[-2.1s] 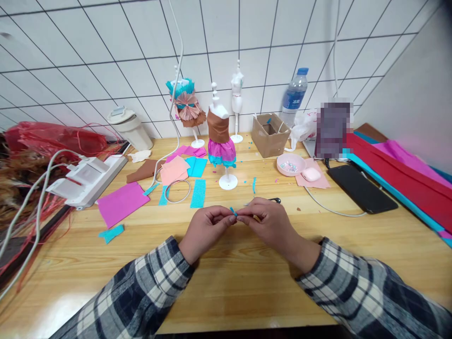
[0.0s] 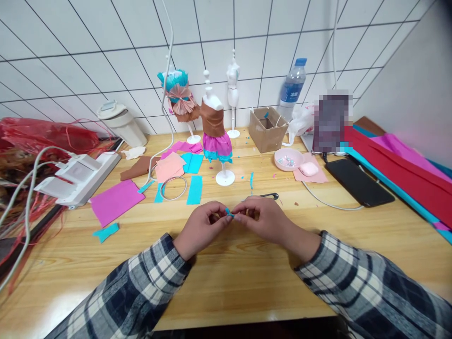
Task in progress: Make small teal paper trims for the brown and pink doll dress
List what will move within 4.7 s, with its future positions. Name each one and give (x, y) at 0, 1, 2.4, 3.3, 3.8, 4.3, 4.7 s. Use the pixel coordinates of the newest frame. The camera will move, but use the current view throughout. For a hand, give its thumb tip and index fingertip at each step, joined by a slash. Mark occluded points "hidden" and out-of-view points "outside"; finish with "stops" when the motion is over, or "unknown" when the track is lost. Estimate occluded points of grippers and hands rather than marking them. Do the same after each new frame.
left hand: (233, 217)/(229, 221) (235, 224)/(232, 228) (231, 211)/(231, 216) (234, 213)/(233, 210) (232, 220)/(232, 220) (225, 213)/(232, 207) (237, 216)/(235, 218)

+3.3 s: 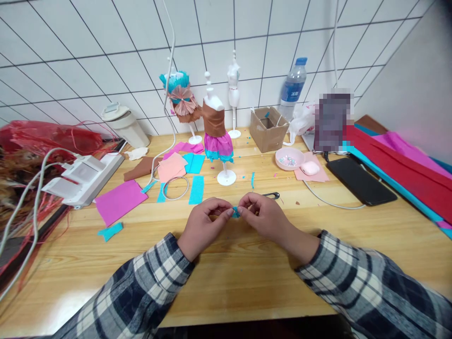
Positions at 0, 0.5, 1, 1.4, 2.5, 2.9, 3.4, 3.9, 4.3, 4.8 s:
left hand: (235, 211)/(233, 209) (233, 219)/(233, 219) (226, 212)/(232, 206) (237, 215)/(236, 217) (235, 216)/(233, 218) (235, 210)/(232, 211) (234, 211)/(232, 210) (239, 224)/(236, 200) (230, 214)/(233, 212) (235, 221)/(236, 206)

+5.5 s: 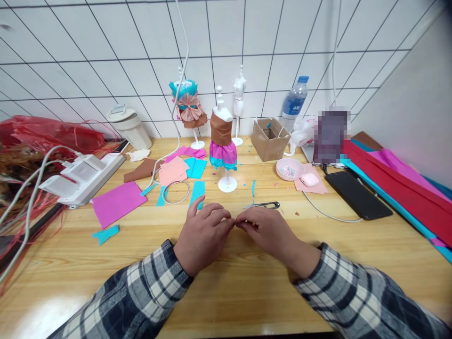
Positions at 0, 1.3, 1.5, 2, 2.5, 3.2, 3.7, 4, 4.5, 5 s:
thin teal paper strip: (254, 188) (258, 227) (238, 232) (236, 229) (236, 229) (239, 226) (233, 223) (230, 221) (235, 225) (235, 223)
left hand: (230, 223)/(237, 223) (224, 211)/(225, 212) (226, 213)/(229, 215) (228, 215)/(231, 218) (231, 216)/(231, 221) (232, 216)/(233, 218) (227, 213)/(227, 213) (229, 213)/(230, 216) stops
right hand: (240, 223)/(234, 224) (248, 214)/(251, 212) (230, 223)/(233, 215) (233, 219)/(235, 217) (235, 220)/(232, 216) (236, 217)/(230, 216) (229, 219)/(229, 209) (230, 217)/(229, 209) (231, 217)/(229, 210) (230, 217)/(230, 214)

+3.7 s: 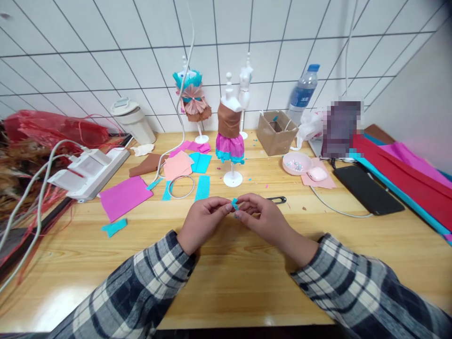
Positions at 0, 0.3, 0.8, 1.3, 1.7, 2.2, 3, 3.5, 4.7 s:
left hand: (234, 207)/(234, 207) (236, 207)/(237, 210) (236, 206)/(236, 212) (235, 206)/(237, 212) (235, 209)/(235, 212) (239, 211)/(237, 220) stops
right hand: (236, 213)/(236, 204) (237, 212)/(235, 203) (238, 212)/(235, 204) (237, 211)/(237, 208) (238, 210)/(235, 197) (236, 211)/(234, 206) (237, 212)/(237, 208) (238, 214)/(238, 215) (245, 204)/(235, 194)

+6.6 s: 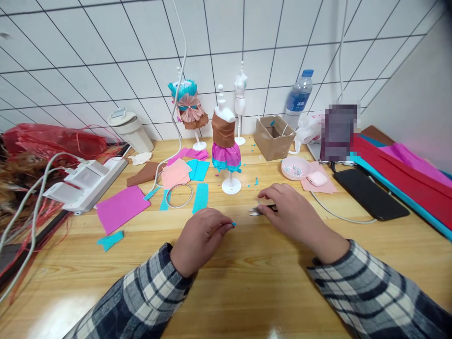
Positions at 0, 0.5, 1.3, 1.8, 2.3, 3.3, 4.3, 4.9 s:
small teal paper piece: (234, 224) (228, 217) (233, 221) (233, 223) (233, 221) hidden (234, 215) (229, 215)
black thread snips: (263, 209) (250, 216) (239, 222) (237, 223) (238, 223) (252, 220) (262, 217) (261, 217)
left hand: (231, 225)/(234, 227) (229, 221)/(230, 224) (234, 223)/(234, 228) (234, 225)/(233, 229) (234, 222)/(234, 226) (238, 228)/(232, 205) (240, 221)/(237, 218) (235, 217)/(232, 216)
right hand: (259, 208)/(259, 201) (248, 219)/(252, 218) (237, 226)/(240, 227) (235, 227)/(243, 230) (236, 225)/(245, 229) (239, 228)/(240, 231) (242, 216)/(244, 221) (246, 219)/(243, 209)

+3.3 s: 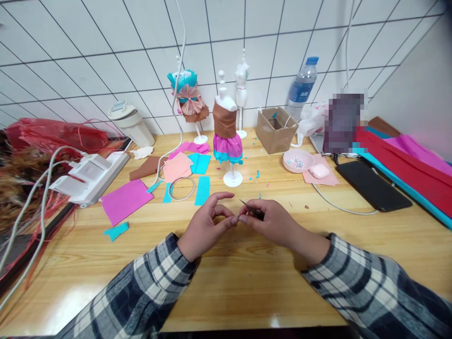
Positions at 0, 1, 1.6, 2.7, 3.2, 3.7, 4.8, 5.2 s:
small teal paper piece: hidden (236, 206) (230, 206) (230, 205) (230, 206) (230, 206) (242, 216) (239, 215)
black thread snips: (253, 210) (263, 207) (261, 206) (245, 210) (245, 209) (243, 209) (258, 203) (257, 208)
left hand: (239, 218)/(233, 197) (241, 212)/(238, 210) (237, 208)/(233, 207) (232, 209)/(231, 209) (233, 209)/(231, 210) (233, 210)/(230, 210) (240, 220)/(244, 206) (241, 219)/(245, 219)
right hand: (240, 219)/(241, 221) (243, 207)/(245, 212) (247, 210)/(244, 200) (241, 214)/(244, 213) (243, 214)/(245, 214) (243, 214)/(245, 215) (244, 210)/(244, 211) (240, 214)/(238, 210)

